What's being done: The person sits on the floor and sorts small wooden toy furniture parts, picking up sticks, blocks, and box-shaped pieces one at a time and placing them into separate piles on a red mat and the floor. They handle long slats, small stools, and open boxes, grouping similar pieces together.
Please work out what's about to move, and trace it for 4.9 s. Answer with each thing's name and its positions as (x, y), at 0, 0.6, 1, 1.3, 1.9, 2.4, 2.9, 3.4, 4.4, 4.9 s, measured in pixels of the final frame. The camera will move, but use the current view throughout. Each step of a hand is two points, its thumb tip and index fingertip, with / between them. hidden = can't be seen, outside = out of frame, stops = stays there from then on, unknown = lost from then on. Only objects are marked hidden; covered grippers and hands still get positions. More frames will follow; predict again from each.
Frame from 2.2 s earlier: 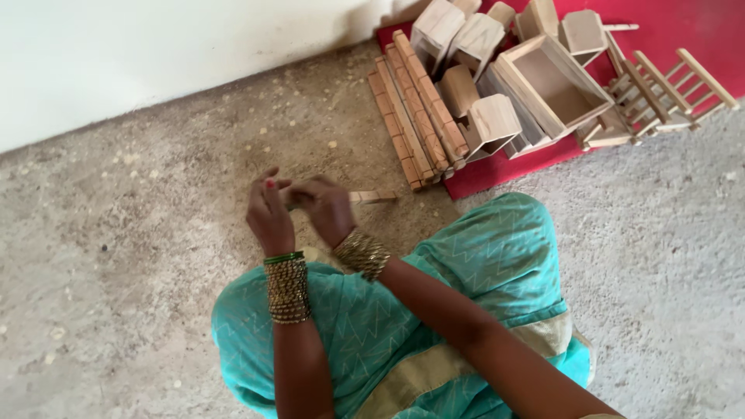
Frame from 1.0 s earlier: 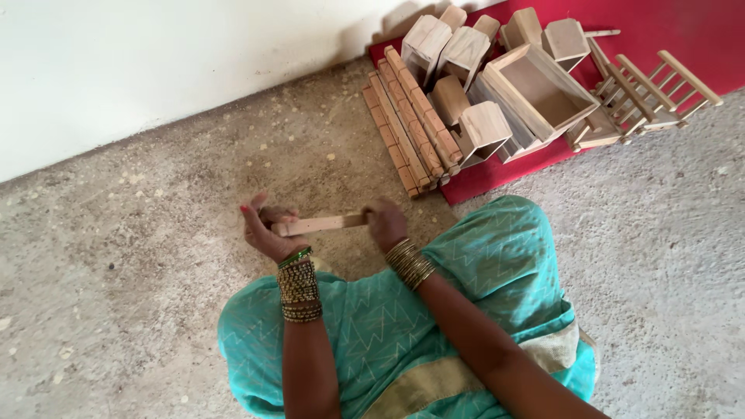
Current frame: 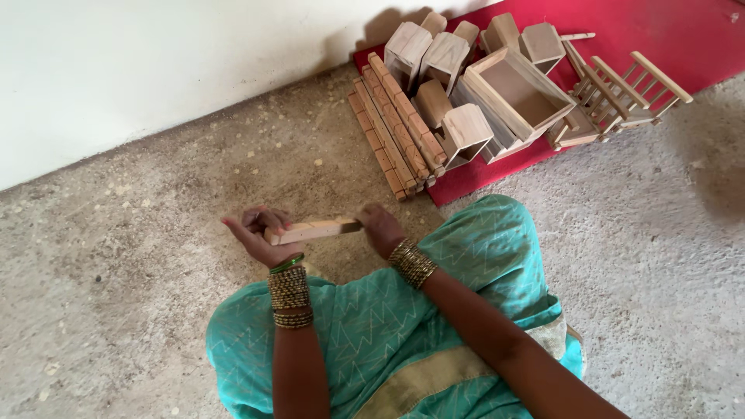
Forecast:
long grooved wooden slat: (320, 229) (316, 194) (334, 167) (370, 143) (383, 129) stops
small piece of sandpaper: (353, 226) hidden hidden hidden hidden hidden (428, 174) (466, 163) hidden hidden
left hand: (224, 224)/(265, 213) (337, 181)/(321, 177) (355, 181)/(358, 181) (381, 158)/(389, 161) (398, 149)/(371, 139) (379, 162)/(363, 159) (321, 205)/(311, 195) (350, 238)/(341, 222) (437, 137)/(426, 120) (436, 114)/(439, 128)
right hand: (364, 223)/(358, 220) (379, 222)/(380, 217) (366, 227)/(379, 226) (408, 197)/(420, 212) (403, 189)/(410, 201) (391, 197)/(398, 197) (436, 153)/(421, 155) (471, 153)/(467, 144) (430, 136)/(460, 104) (428, 144)/(462, 112)

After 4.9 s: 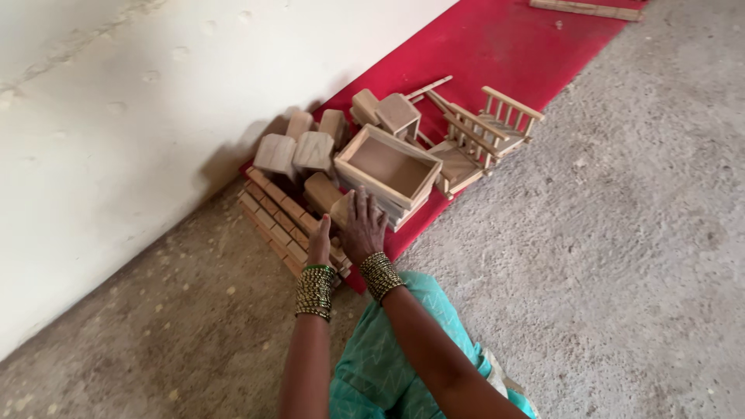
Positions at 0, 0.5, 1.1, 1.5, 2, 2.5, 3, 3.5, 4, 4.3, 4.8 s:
wooden toy truck cab with hood: (336, 205) (338, 206) (247, 259) (227, 331) (231, 327) (234, 324) (237, 325) (231, 325) (258, 316) (267, 314) (266, 319)
left hand: (325, 203)/(339, 209) (323, 209)/(335, 202) (244, 283)/(253, 267) (226, 322)/(232, 313) (233, 317)/(241, 311) (233, 317)/(241, 309) (233, 318)/(244, 308) (251, 313)/(234, 306) (237, 314)/(249, 316) (248, 314)/(262, 326) (237, 322)/(258, 329)
right hand: (334, 228)/(353, 189) (336, 225)/(344, 193) (267, 308)/(260, 271) (259, 346)/(244, 310) (275, 335)/(259, 331) (266, 324)/(254, 324) (267, 311)/(259, 311) (282, 316)/(276, 313) (287, 315)/(279, 310) (294, 331)/(288, 326) (288, 329)/(283, 327)

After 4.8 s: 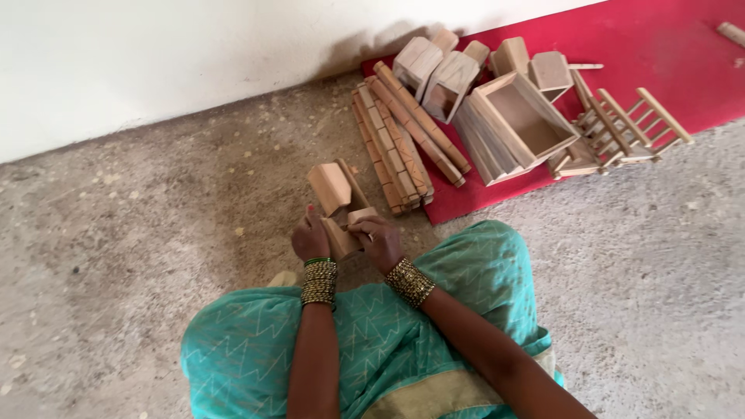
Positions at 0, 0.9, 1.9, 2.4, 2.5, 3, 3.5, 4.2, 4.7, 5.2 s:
left hand: (310, 202)/(319, 218) (312, 203)/(296, 216) (340, 243)/(363, 232) (355, 259)/(371, 249) (362, 263)/(373, 254) (368, 265)/(373, 257) (373, 266)/(375, 259) (376, 259)/(376, 253) (331, 229)/(304, 204) (311, 229)/(290, 203)
right hand: (355, 228)/(352, 224) (369, 214)/(365, 212) (375, 200)/(372, 193) (378, 206)/(376, 202) (375, 208)/(372, 202) (359, 200)/(355, 195) (342, 183)/(337, 183) (356, 198)/(351, 193) (403, 178)/(400, 171) (376, 196)/(375, 191)

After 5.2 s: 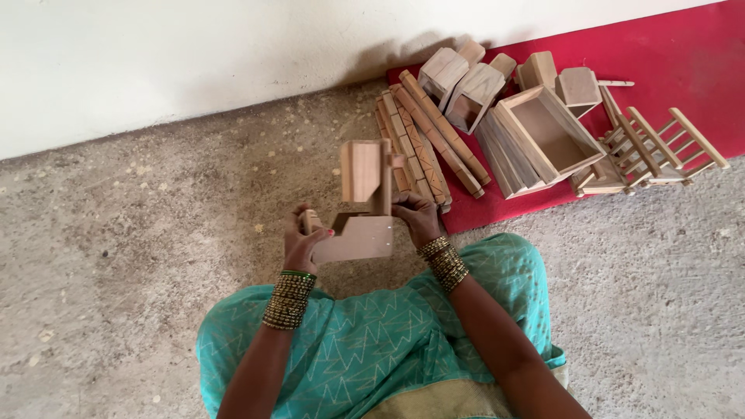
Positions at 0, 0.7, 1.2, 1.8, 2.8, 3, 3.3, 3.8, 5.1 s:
wooden toy truck cab with hood: (360, 209) (296, 195) (217, 208) (206, 203) (193, 190) stops
open rectangular wooden tray: (549, 133) (549, 133) (549, 133) (549, 133) (549, 133) (549, 133) (549, 133) (543, 137) (347, 224)
small piece of sandpaper: (421, 189) (419, 187) (490, 171) (497, 166) (494, 165) (496, 170) (540, 165) (585, 198) (366, 222)
left hand: (328, 231)/(310, 204) (292, 212)/(252, 190) (223, 215)/(177, 203) (225, 207)/(160, 205) (209, 194)/(144, 186) (213, 195)/(133, 182) (291, 179)/(255, 139) (544, 190)/(553, 161) (299, 216)/(319, 222)
right hand: (394, 202)/(393, 197) (412, 185)/(412, 179) (495, 169)/(498, 162) (503, 166)/(508, 162) (499, 167)/(502, 160) (503, 169)/(506, 163) (543, 174)/(549, 167) (591, 200)/(600, 190) (368, 225)/(364, 219)

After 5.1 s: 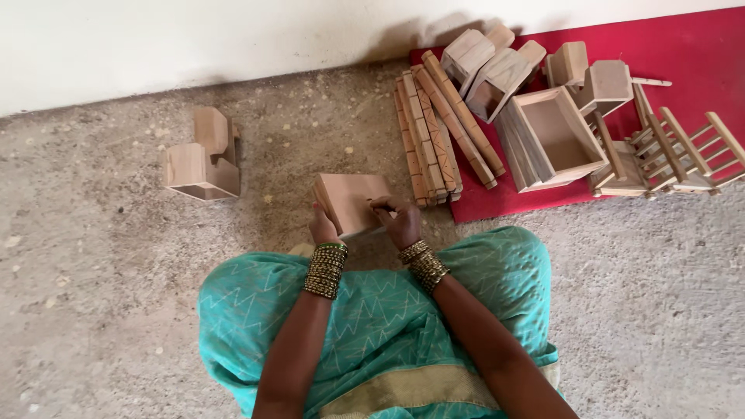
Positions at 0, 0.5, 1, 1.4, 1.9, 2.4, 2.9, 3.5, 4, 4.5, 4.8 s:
open rectangular wooden tray: (355, 204) (361, 201) (360, 199) (356, 198) (363, 200) (374, 210) (398, 209) (407, 193) (418, 197) (375, 201) (379, 203)
small piece of sandpaper: (374, 204) (365, 189) (361, 192) hidden hidden hidden hidden hidden hidden hidden hidden
left hand: (309, 192)/(328, 201) (318, 187)/(331, 191) (319, 187)/(332, 187) (323, 184)/(333, 192) (330, 185)/(340, 191) (355, 194)/(362, 205) (373, 214)/(376, 217) (358, 211)/(366, 212) (339, 198)/(376, 194) (353, 195)/(351, 192) (353, 194)/(355, 187)
right hand: (376, 207)/(372, 200) (353, 209)/(366, 180) (356, 212)/(362, 179) (367, 188)/(377, 163) (368, 183)/(375, 174) (384, 185)/(397, 159) (434, 171)/(416, 162) (437, 163)/(421, 156) (525, 163)/(493, 171) (449, 154)/(439, 182) (392, 186)/(378, 161)

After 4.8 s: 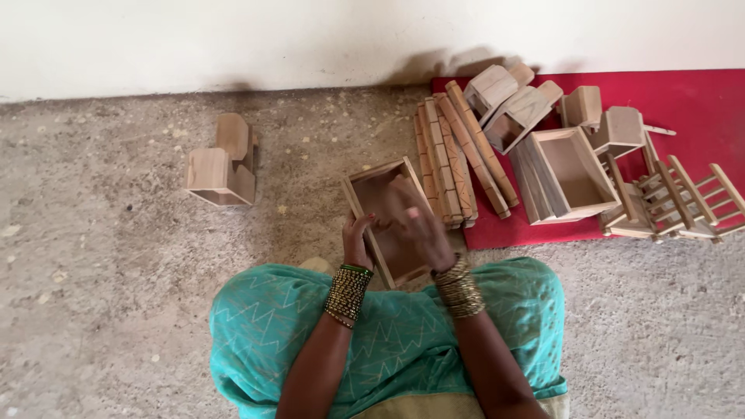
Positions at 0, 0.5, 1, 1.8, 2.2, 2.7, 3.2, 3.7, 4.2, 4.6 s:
open rectangular wooden tray: (393, 223) (389, 213) (391, 217) (394, 217) (404, 224) (398, 212) (388, 208) (332, 169) (299, 144) (304, 147)
small piece of sandpaper: hidden (378, 223) (385, 225) (382, 229) hidden hidden hidden (453, 209) (462, 215) (476, 213)
left hand: (368, 212)/(369, 206) (364, 210)/(363, 200) (366, 211)/(365, 203) (368, 213)/(365, 205) (380, 209)/(376, 198) (382, 204)/(376, 191) (373, 198)/(367, 188) (298, 160)/(297, 178) (272, 137)/(278, 155) (368, 124)/(346, 105)
right hand: (412, 209)/(400, 183) (405, 238)/(410, 224) (400, 217)/(401, 213) (380, 235)/(381, 224) (400, 197)/(395, 189) (404, 180)/(404, 175) (401, 199)/(398, 195) (449, 213)/(446, 210) (463, 223)/(462, 216) (480, 217)/(479, 218)

